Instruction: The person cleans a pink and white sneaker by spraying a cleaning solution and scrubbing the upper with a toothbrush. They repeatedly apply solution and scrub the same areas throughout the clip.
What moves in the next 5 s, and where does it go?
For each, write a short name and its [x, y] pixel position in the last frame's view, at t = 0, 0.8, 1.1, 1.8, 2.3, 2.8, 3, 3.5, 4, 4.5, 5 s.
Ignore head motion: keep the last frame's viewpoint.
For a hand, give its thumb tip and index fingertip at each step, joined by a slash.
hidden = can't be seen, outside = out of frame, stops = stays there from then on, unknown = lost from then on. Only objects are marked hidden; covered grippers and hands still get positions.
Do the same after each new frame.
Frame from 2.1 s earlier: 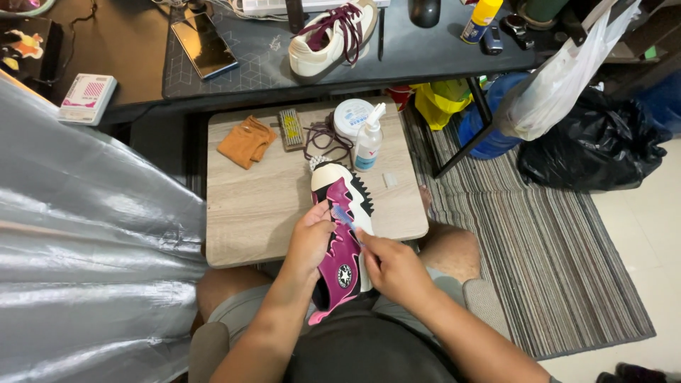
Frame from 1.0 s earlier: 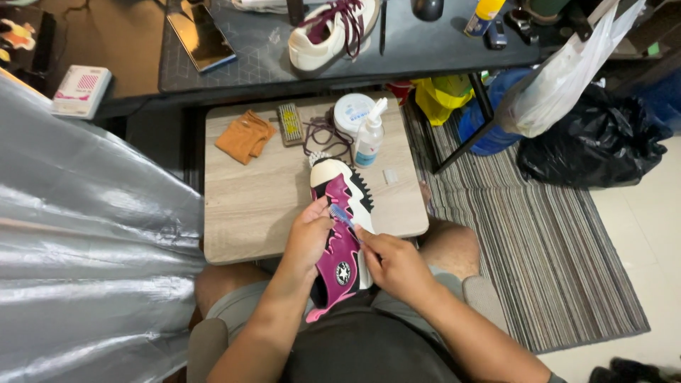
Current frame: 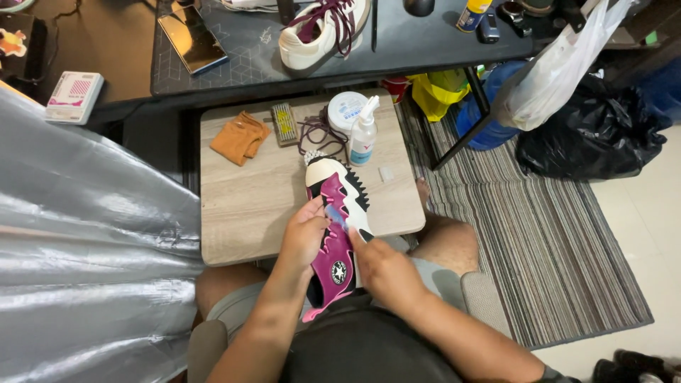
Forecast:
pink and white sneaker: [335, 236] [336, 237] [338, 236] [339, 235] [338, 234] [338, 235] [340, 235] [339, 234] [338, 235] [333, 233] [295, 239]
blue toothbrush: [349, 231] [350, 227] [353, 217] [367, 207] [359, 213] [353, 226] [367, 207] [363, 209] [353, 225] [363, 220] [378, 205]
left hand: [330, 227]/[332, 194] [334, 228]/[334, 194] [330, 230]/[331, 196] [333, 226]/[334, 193] [332, 228]/[333, 194] [333, 226]/[335, 194] [335, 229]/[337, 194] [336, 228]/[337, 193] [334, 226]/[335, 193] [327, 231]/[328, 195] [280, 243]/[282, 203]
right hand: [363, 257]/[351, 235] [362, 251]/[352, 227] [370, 245]/[358, 224] [375, 228]/[365, 205] [377, 239]/[362, 225] [365, 251]/[353, 228] [378, 229]/[366, 208] [374, 233]/[362, 214] [367, 248]/[352, 229] [368, 241]/[360, 226] [385, 211]/[385, 207]

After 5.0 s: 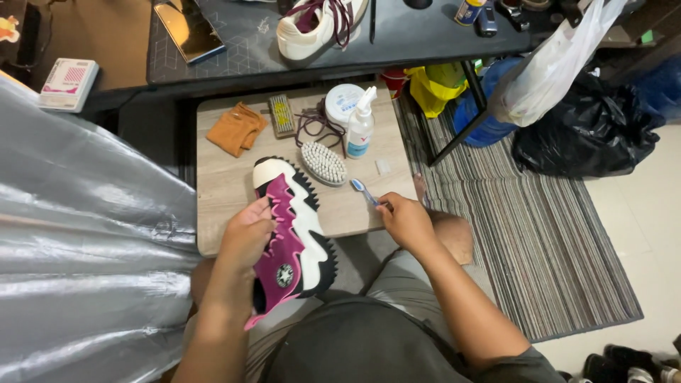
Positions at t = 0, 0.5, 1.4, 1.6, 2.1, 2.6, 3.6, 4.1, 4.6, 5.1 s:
pink and white sneaker: [289, 235] [284, 230] [293, 222] [292, 223] [287, 222] [283, 220] [273, 223] [275, 229] stops
blue toothbrush: [375, 201] [370, 191] [365, 189] [326, 205] [369, 199] [373, 190] stops
clear spray bottle with blue label: [360, 128] [360, 128] [360, 128] [360, 128] [360, 128] [360, 128] [354, 119] [351, 238] [336, 259] [335, 244]
left hand: [274, 239]/[277, 199] [281, 235]/[279, 194] [285, 220]/[284, 189] [284, 218]/[283, 189] [290, 213]/[289, 185] [291, 211]/[287, 180] [264, 225]/[270, 184] [260, 237]/[270, 193] stops
right hand: [381, 208]/[381, 203] [379, 199]/[381, 197] [378, 201]/[376, 193] [343, 220]/[336, 211] [380, 213]/[377, 201] [385, 200]/[385, 192] [344, 118]/[376, 79] [333, 221]/[317, 200] [298, 236]/[293, 239] [297, 218]/[292, 220]

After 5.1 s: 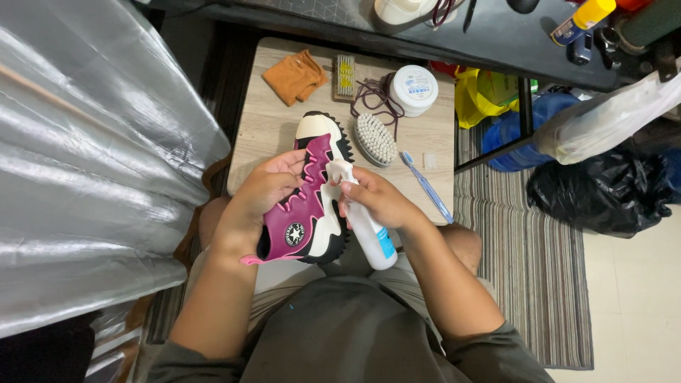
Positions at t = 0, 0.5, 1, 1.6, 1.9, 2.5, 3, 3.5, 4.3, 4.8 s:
blue toothbrush: [426, 186] [426, 186] [426, 186] [426, 186] [432, 173] [350, 169] [351, 169] [351, 174] [360, 170] [343, 185]
clear spray bottle with blue label: [366, 221] [365, 222] [471, 133] [457, 105] stops
right hand: [343, 185]/[333, 186] [334, 191]/[326, 190] [489, 109]/[512, 99] [468, 108]/[507, 103] [422, 194]/[431, 185] [359, 192]/[348, 183] [361, 194]/[351, 191] [362, 197]/[351, 191] [363, 195]/[356, 186] [353, 209]/[341, 199]

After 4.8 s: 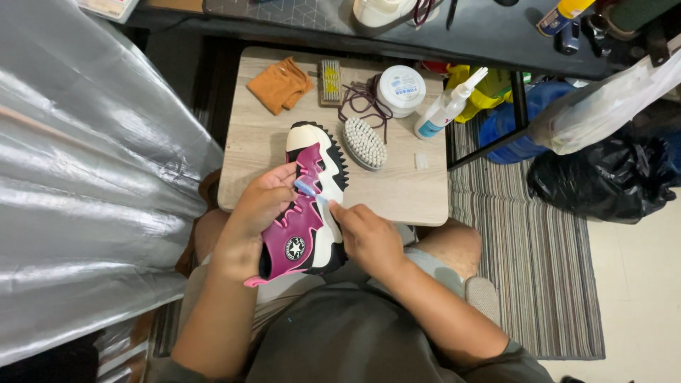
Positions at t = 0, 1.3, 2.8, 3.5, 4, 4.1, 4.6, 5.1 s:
blue toothbrush: [328, 203] [337, 190] [349, 193] [335, 207] [352, 208] stops
right hand: [345, 220]/[332, 211] [352, 208]/[343, 203] [363, 207]/[356, 204] [347, 227]/[339, 212] [362, 224]/[354, 214] [361, 229]/[353, 221] stops

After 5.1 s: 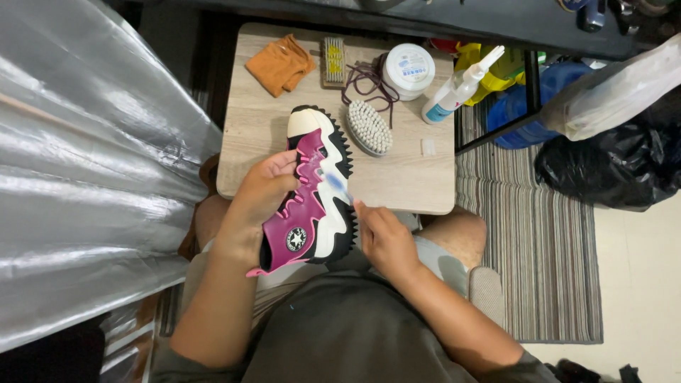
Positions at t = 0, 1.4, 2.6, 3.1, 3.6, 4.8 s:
right hand: [360, 216]/[356, 211] [363, 219]/[356, 209] [353, 210]/[345, 199] [358, 214]/[348, 202] [358, 218]/[347, 206] [366, 223]/[356, 214]

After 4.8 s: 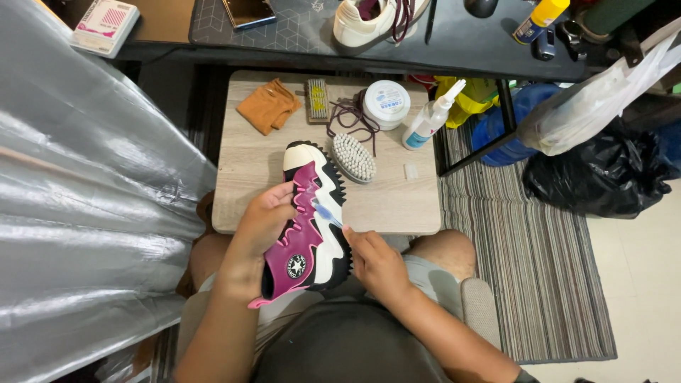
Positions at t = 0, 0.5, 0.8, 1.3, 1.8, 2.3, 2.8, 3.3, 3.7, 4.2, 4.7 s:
blue toothbrush: [345, 228] [345, 228] [328, 217] [329, 213] [329, 210] [339, 225] [347, 229] [335, 221] stops
right hand: [355, 243]/[346, 235] [355, 243]/[345, 231] [342, 233]/[330, 221] [342, 228]/[329, 217] [340, 225]/[329, 215] [351, 242]/[342, 233] [358, 245]/[348, 235] [347, 237]/[337, 225] [350, 239]/[341, 231] stops

